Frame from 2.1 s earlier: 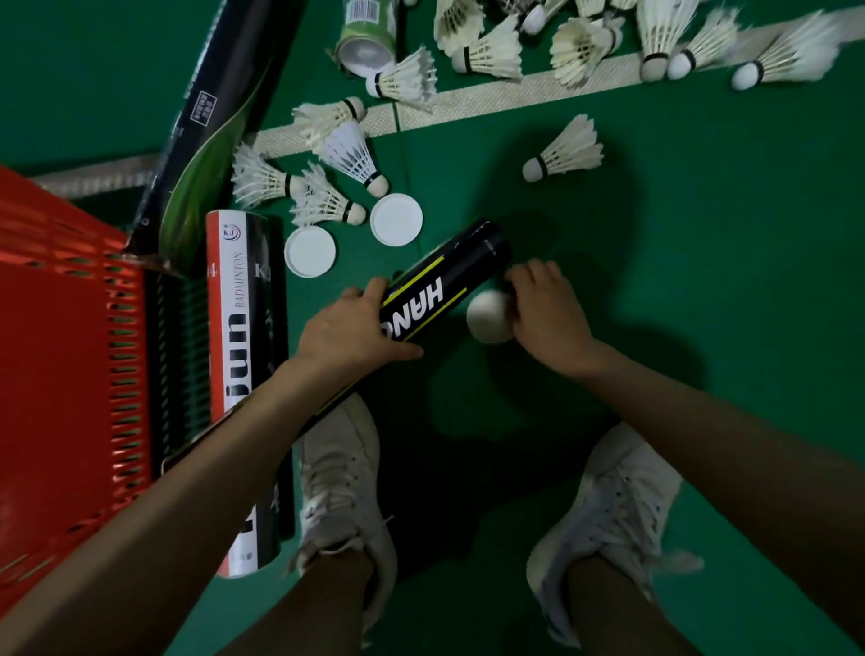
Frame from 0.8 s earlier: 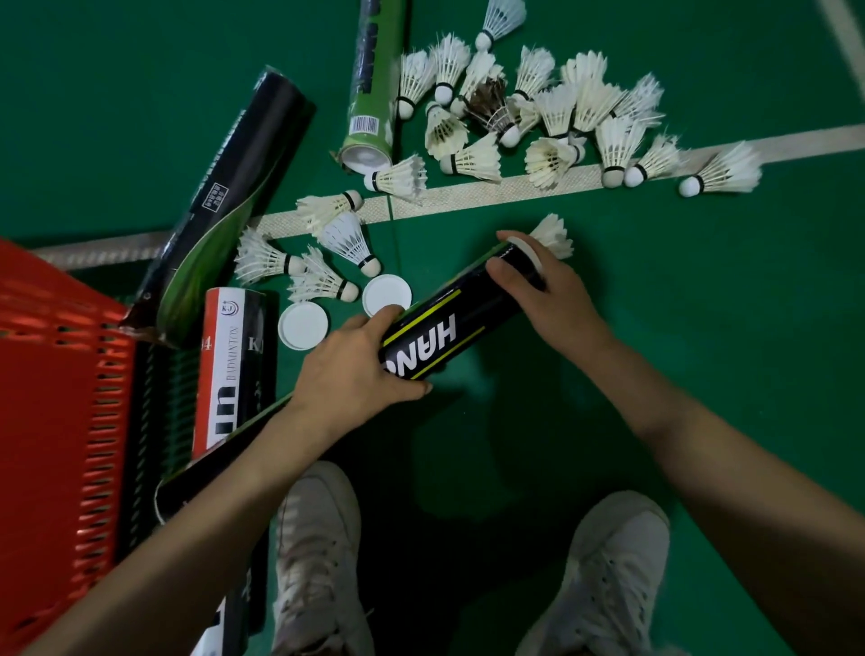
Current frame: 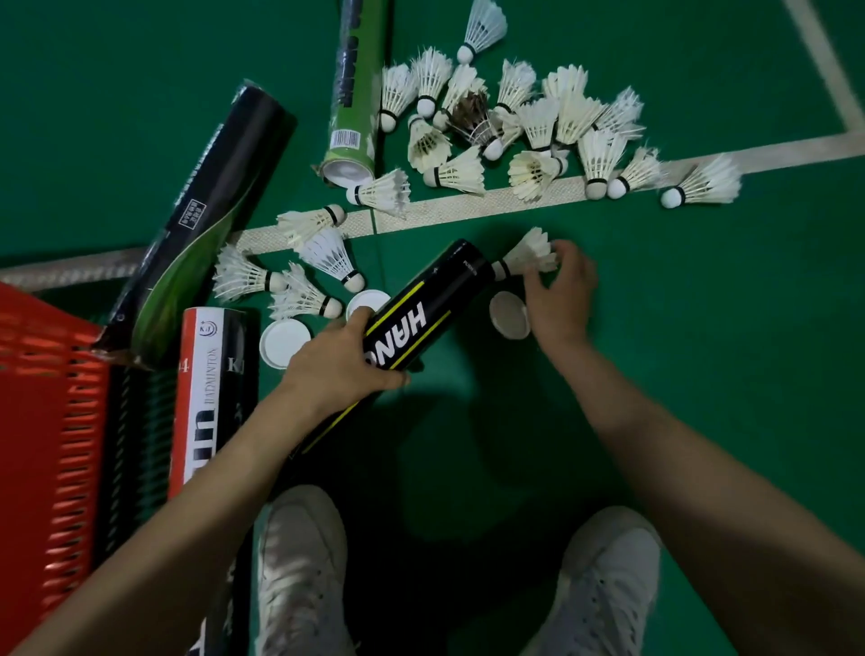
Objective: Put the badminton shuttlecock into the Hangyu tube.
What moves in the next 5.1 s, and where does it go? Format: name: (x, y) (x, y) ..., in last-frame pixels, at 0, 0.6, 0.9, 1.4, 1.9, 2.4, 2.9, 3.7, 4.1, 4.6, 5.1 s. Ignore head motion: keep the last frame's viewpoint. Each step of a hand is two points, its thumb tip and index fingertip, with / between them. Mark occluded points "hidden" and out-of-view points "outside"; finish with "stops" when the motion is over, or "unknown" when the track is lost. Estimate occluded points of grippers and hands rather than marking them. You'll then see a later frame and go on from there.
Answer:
black Hangyu tube: (362, 368) (409, 302) (426, 241) (387, 258) (377, 279) (375, 282) (400, 249) (328, 352) (302, 419) (320, 404) (320, 398)
round translucent tube lid: (510, 315) (510, 315) (510, 315) (510, 315) (510, 315) (510, 315) (510, 315) (510, 315) (492, 319) (482, 261) (489, 249)
white feather shuttlecock: (527, 254) (596, 121) outside outside (337, 120) (330, 135) outside (489, 242) (418, 235) stops
left hand: (412, 378)/(376, 317) (487, 289)/(427, 220) (484, 285)/(428, 177) (455, 308)/(374, 194) (458, 304)/(375, 187) (436, 302)/(365, 209) (461, 275)/(393, 187) (389, 319)/(332, 277) (398, 375)/(353, 333) (417, 379)/(371, 335) (424, 365)/(376, 322)
right hand: (531, 268)/(546, 251) (625, 90)/(625, 112) outside unknown

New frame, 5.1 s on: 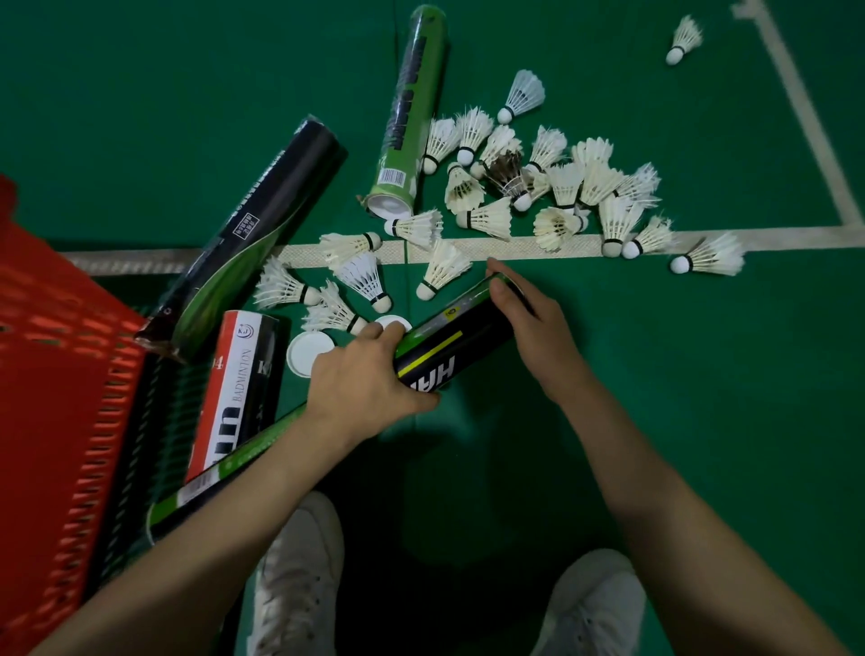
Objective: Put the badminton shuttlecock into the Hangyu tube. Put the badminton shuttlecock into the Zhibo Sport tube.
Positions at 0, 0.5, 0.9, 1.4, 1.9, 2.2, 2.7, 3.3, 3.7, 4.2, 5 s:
black Hangyu tube: (338, 410) (352, 417) (374, 416) (393, 415) (405, 408) (383, 429) (388, 412) stops
round translucent tube lid: (514, 293) (529, 306) (539, 298) (550, 280) (522, 293) (508, 299) (489, 308) stops
green Zhibo Sport tube: (408, 111) (408, 111) (408, 111) (408, 111) (408, 111) (408, 111) (408, 111) (414, 94) (413, 103) (415, 105) (502, 127)
left hand: (441, 391)/(401, 346) (464, 401)/(421, 359) (467, 400)/(430, 365) (486, 402)/(438, 346) (494, 377)/(439, 327) (446, 398)/(425, 339) (461, 297)/(460, 272) (430, 183)/(421, 150) (425, 184)/(387, 140) (424, 186)/(382, 138) (500, 110)/(459, 122)
right hand: (487, 281)/(481, 255) (511, 280)/(502, 282) (540, 253)/(497, 281) (553, 243)/(500, 273) (551, 282)/(528, 287) (488, 327)/(491, 324) (512, 282)/(519, 254) (500, 218)/(503, 179) (472, 200)/(472, 160) (464, 171)/(455, 144) (520, 44)/(513, 92)

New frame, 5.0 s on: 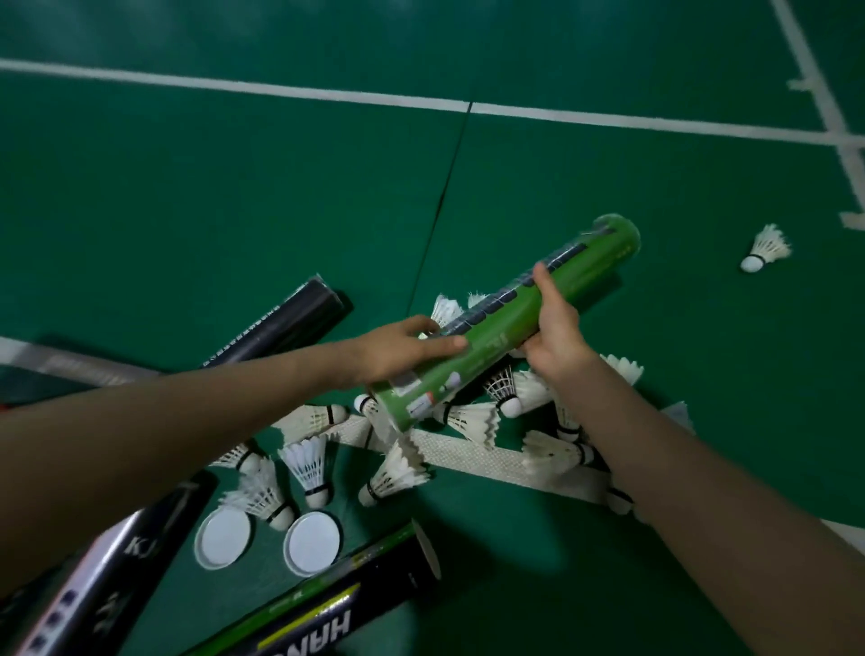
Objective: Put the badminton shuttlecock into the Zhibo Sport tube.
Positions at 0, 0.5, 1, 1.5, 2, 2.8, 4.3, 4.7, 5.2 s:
green Zhibo Sport tube: (511, 321) (467, 286) (506, 378) (593, 470) (737, 534) (695, 602) (761, 651) (752, 641) outside
white feather shuttlecock: (554, 453) (554, 453) (554, 453) (554, 453) (554, 453) (511, 404) hidden hidden hidden
white feather shuttlecock: (570, 406) (570, 406) hidden hidden hidden hidden (629, 385) (628, 413) hidden
white feather shuttlecock: (600, 423) (600, 423) (600, 423) (600, 423) (600, 423) hidden hidden hidden (578, 401)
left hand: (468, 344)/(441, 327) (461, 285)/(465, 329) (465, 283)/(408, 269) (546, 363)/(530, 357) (576, 441)/(564, 420) (512, 423)/(517, 376) (644, 390)/(633, 395) (626, 403)/(642, 391) (578, 398)/(597, 358)
right hand: (527, 261)/(527, 291) (469, 268)/(465, 279) (538, 420)/(531, 365) (544, 457)/(572, 381) (641, 501)/(680, 424) (619, 576)/(661, 491) (635, 516)/(683, 450) (620, 500)/(679, 427) (617, 500)/(669, 435)

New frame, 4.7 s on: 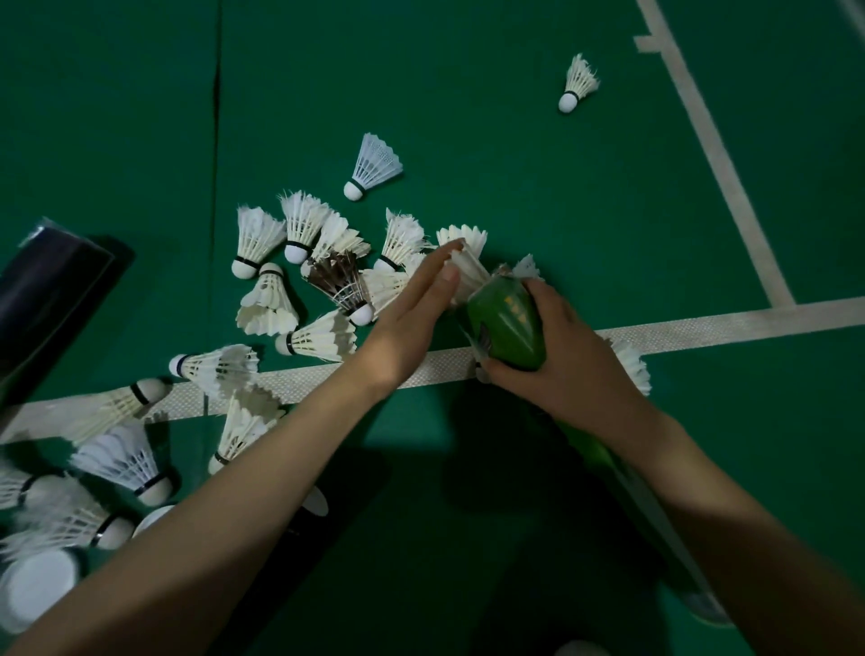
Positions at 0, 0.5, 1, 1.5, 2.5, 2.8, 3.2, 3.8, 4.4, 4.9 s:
white feather shuttlecock: hidden (427, 283) (436, 262) (467, 278) hidden hidden hidden hidden hidden hidden
white feather shuttlecock: (462, 241) (462, 241) (462, 241) (462, 241) (446, 231) (461, 269) hidden hidden hidden hidden
white feather shuttlecock: (387, 288) (387, 288) (387, 288) (387, 288) (387, 288) (387, 288) (387, 288) (396, 286) (444, 266) hidden
left hand: (456, 261)/(474, 246) (422, 277)/(431, 227) (427, 249)/(420, 240) (465, 261)/(474, 271) (428, 218)/(422, 214) (455, 265)/(449, 266) (498, 270)/(513, 255) (391, 290)/(372, 259) (438, 271)/(461, 214) (506, 222)/(538, 234)
right hand: (477, 365)/(517, 272) (476, 366)/(513, 285) (470, 376)/(501, 291) (474, 358)/(501, 283) (475, 368)/(506, 294) (479, 361)/(503, 286) (487, 358)/(515, 283) (479, 352)/(518, 275) (479, 362)/(516, 294) (495, 346)/(533, 276)

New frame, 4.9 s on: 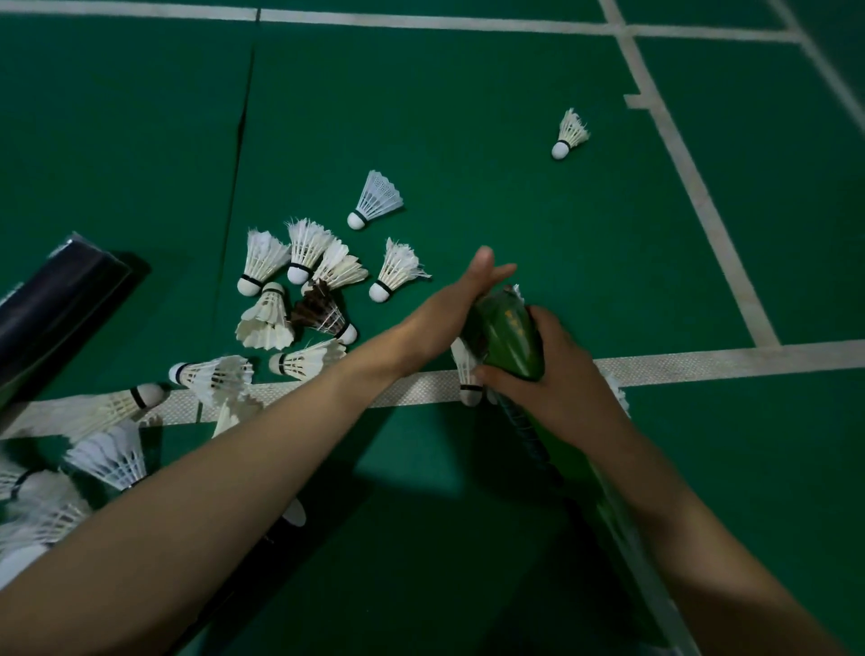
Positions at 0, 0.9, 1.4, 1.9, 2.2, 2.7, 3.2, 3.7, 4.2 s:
green Zhibo Sport tube: (578, 471) (579, 493) (577, 489) (626, 480) (636, 486) (585, 490) (593, 487) (633, 508) (659, 514)
white feather shuttlecock: (466, 372) (444, 304) hidden hidden hidden hidden hidden hidden hidden
white feather shuttlecock: (510, 302) (510, 302) (510, 302) (510, 302) (508, 325) (460, 297) (495, 302) hidden hidden
white feather shuttlecock: hidden hidden hidden (517, 385) (517, 385) (517, 385) (517, 385) (517, 385) (542, 381)
left hand: (485, 252)/(518, 265) (453, 303)/(435, 267) (480, 291)/(517, 291) (477, 299)/(527, 272) (486, 320)/(518, 293) (445, 279)/(436, 290) (491, 296)/(494, 283) (547, 308)/(563, 311) (528, 390)/(539, 354)
right hand: (474, 365)/(514, 303) (468, 397)/(506, 330) (463, 393)/(502, 330) (531, 368)/(571, 319) (542, 372)/(579, 327) (479, 396)/(517, 334) (481, 391)/(518, 322) (529, 395)/(559, 346) (565, 382)/(600, 346)

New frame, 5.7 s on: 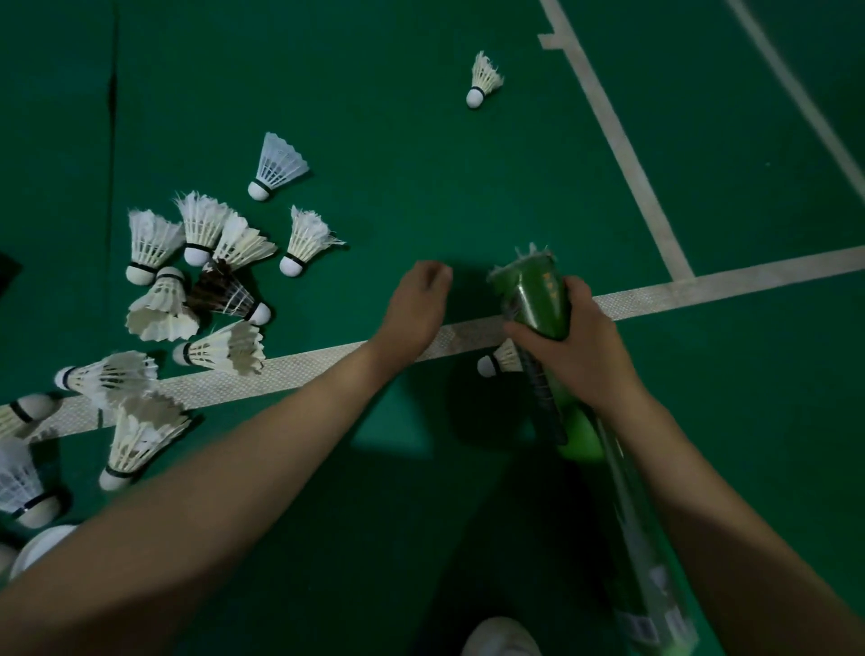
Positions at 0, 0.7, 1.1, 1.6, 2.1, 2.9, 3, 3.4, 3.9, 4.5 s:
green Zhibo Sport tube: (589, 446) (587, 453) (491, 438) (449, 420) (446, 414) (454, 405) (456, 404) (462, 388) (463, 388) (462, 397)
white feather shuttlecock: (503, 360) (450, 305) (250, 257) (100, 260) (41, 242) (88, 229) (94, 222) (255, 216) (262, 220) hidden
white feather shuttlecock: (307, 241) (307, 241) (307, 241) (307, 241) (307, 241) (307, 241) (307, 241) (304, 237) (304, 218) (331, 231)
left hand: (451, 267)/(451, 269) (443, 326)/(412, 250) (345, 266)/(325, 273) (260, 245)/(257, 239) (279, 238)/(304, 213) (326, 233)/(357, 228) (321, 227)/(346, 211) (308, 260)/(327, 203) (296, 204)/(288, 216) (297, 185)/(346, 192)
right hand: (501, 324)/(536, 293) (492, 334)/(528, 293) (374, 360)/(410, 294) (332, 359)/(363, 281) (328, 347)/(356, 271) (339, 331)/(365, 279) (340, 326)/(366, 273) (352, 307)/(394, 248) (355, 313)/(394, 254) (350, 323)/(380, 258)

